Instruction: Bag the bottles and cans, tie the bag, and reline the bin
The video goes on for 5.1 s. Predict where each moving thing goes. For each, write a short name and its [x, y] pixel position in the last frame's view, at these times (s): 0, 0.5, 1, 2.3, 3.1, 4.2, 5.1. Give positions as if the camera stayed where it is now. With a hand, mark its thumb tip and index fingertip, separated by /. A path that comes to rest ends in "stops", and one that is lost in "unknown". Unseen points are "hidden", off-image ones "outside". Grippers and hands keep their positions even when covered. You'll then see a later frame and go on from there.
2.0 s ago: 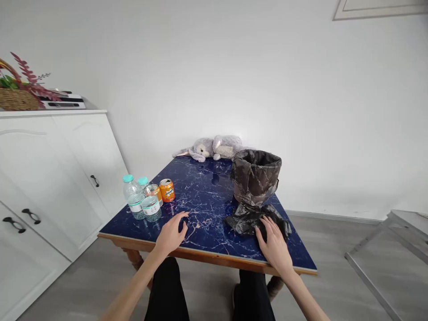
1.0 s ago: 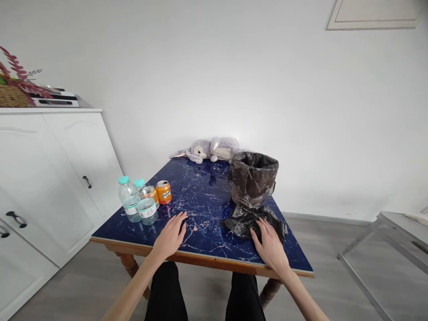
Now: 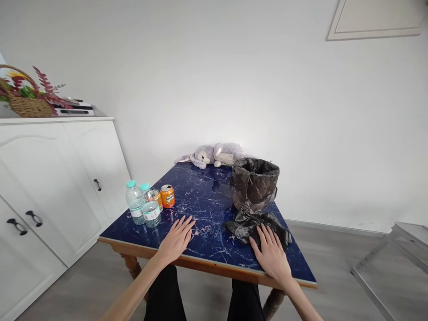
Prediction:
crumpled spare black bag: [257, 228] [257, 228] [257, 228] [257, 228] [257, 228] [225, 227] [247, 228]
right hand: [251, 243]/[257, 228] [251, 242]/[258, 226] [252, 240]/[259, 228] [251, 244]/[258, 228] [246, 245]/[250, 229] [236, 241]/[240, 224] [270, 215]/[272, 210]

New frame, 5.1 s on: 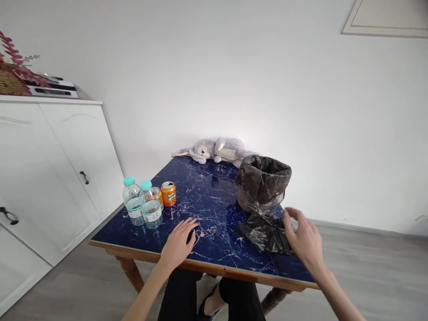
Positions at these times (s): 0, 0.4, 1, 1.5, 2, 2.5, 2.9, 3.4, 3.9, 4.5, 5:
mauve plastic waste bin: [261, 190] [258, 190] [217, 207] stops
black bin liner bag: [263, 180] [258, 181] [216, 197] stops
clear bottle with teal cap: [151, 207] [151, 207] [151, 207] [151, 207] [152, 208] [166, 165] [209, 178] hidden hidden hidden hidden
clear bottle with teal cap: [134, 202] [134, 202] [134, 202] [134, 202] [134, 202] [134, 202] [134, 202] [134, 202] [123, 191] [220, 184] [228, 189]
left hand: [195, 232]/[200, 225] [194, 233]/[200, 226] [193, 233]/[198, 228] [184, 233]/[191, 230] [156, 190]/[155, 180] [169, 176]/[164, 139] [217, 176]/[223, 171] [161, 169]/[161, 160] [128, 175]/[127, 165] [229, 183]/[232, 172] [164, 200]/[160, 187]
right hand: [285, 216]/[284, 210] [261, 177]/[265, 175] [230, 196]/[234, 193] [250, 220]/[247, 218] [249, 229]/[244, 230] [248, 230]/[243, 231] [265, 190]/[262, 188] [224, 170]/[229, 164] [225, 175]/[230, 164] [233, 161]/[227, 170] [230, 172]/[224, 167]

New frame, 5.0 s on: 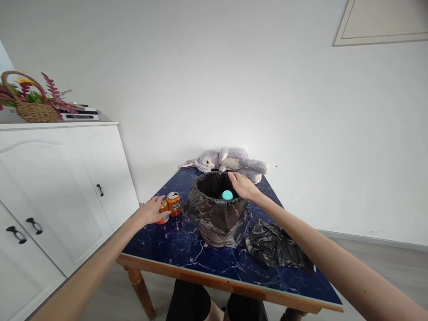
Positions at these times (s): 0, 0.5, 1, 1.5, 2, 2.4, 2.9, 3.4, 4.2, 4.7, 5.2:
black bin liner bag: [219, 205] [219, 205] [219, 205] [219, 205] [219, 205] [217, 209] [218, 205] [221, 173] [223, 205] [219, 195] [218, 182]
orange soda can: [161, 211] [187, 169] [220, 189] [220, 189] [220, 189] [220, 189] [220, 189] hidden hidden hidden hidden
orange soda can: [174, 204] [174, 204] [174, 204] [171, 170] [209, 185] [210, 186] [210, 186] hidden hidden hidden hidden
left hand: [170, 209]/[167, 197] [185, 170]/[176, 156] [185, 185]/[183, 177] [172, 171]/[163, 158] [208, 181]/[213, 167] [183, 194]/[187, 200] [194, 180]/[190, 176] [176, 165]/[169, 162] [163, 220]/[171, 217] unknown
right hand: [232, 181]/[226, 176] [232, 181]/[226, 175] [231, 183]/[224, 177] [232, 184]/[225, 177] [230, 176]/[228, 175] [248, 184]/[238, 195] [246, 182]/[247, 175] [275, 163]/[284, 155] [288, 235]/[282, 233] [244, 199]/[244, 190] [257, 152]/[255, 157]

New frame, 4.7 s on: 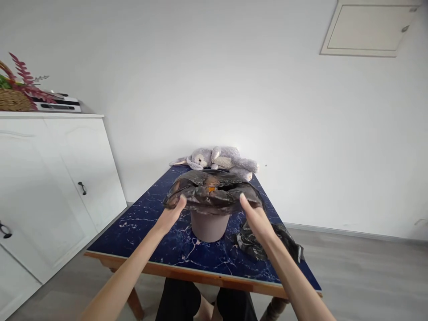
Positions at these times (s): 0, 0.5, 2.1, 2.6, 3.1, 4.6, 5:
black bin liner bag: [213, 193] [214, 179] [214, 173] [206, 172] [209, 181] [210, 186] [201, 183]
right hand: [237, 197]/[236, 188] [250, 151]/[247, 155] [192, 188]/[194, 176] [205, 160]/[196, 162] unknown

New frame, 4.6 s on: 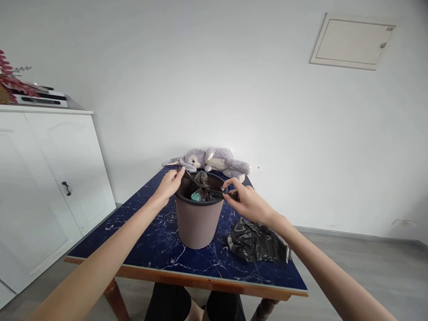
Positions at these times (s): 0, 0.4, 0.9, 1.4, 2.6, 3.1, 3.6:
mauve plastic waste bin: [199, 215] [199, 215] [199, 215] [193, 213] [195, 225] [196, 231] [196, 233]
black bin liner bag: [202, 189] [192, 186] [200, 179] [195, 183] [204, 198] [201, 199] [201, 201]
left hand: [188, 165]/[189, 177] [189, 166]/[194, 173] [161, 208]/[165, 210] [178, 202]/[179, 192] [192, 232]/[180, 198] [195, 238]/[184, 212] [198, 237]/[184, 218]
right hand: [225, 194]/[223, 190] [197, 194]/[202, 192] [203, 167]/[205, 170] [197, 168]/[200, 172] [206, 180]/[212, 184] [202, 180]/[206, 184] [201, 183]/[209, 186]

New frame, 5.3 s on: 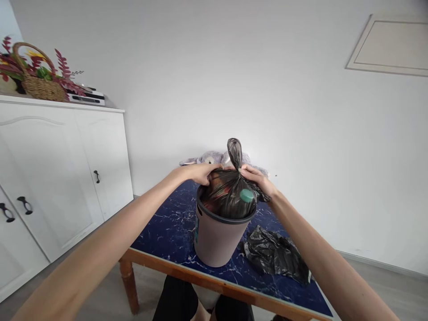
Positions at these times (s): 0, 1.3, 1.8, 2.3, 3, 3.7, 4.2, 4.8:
mauve plastic waste bin: [221, 228] [209, 212] [205, 205] stops
black bin liner bag: [229, 193] [257, 200] [258, 205] [252, 203] [256, 204] stops
left hand: [208, 185]/[223, 172] [218, 212]/[214, 203] [203, 222]/[185, 196] [191, 237]/[180, 218] [193, 238]/[186, 220] [193, 238]/[188, 225] [186, 235]/[186, 224] [184, 235]/[185, 227]
right hand: [241, 171]/[243, 175] [281, 189]/[278, 191] [284, 195]/[278, 199] [260, 212]/[270, 195] [268, 253]/[271, 241] [268, 253]/[269, 243] [268, 253]/[269, 244] [267, 250]/[267, 240]

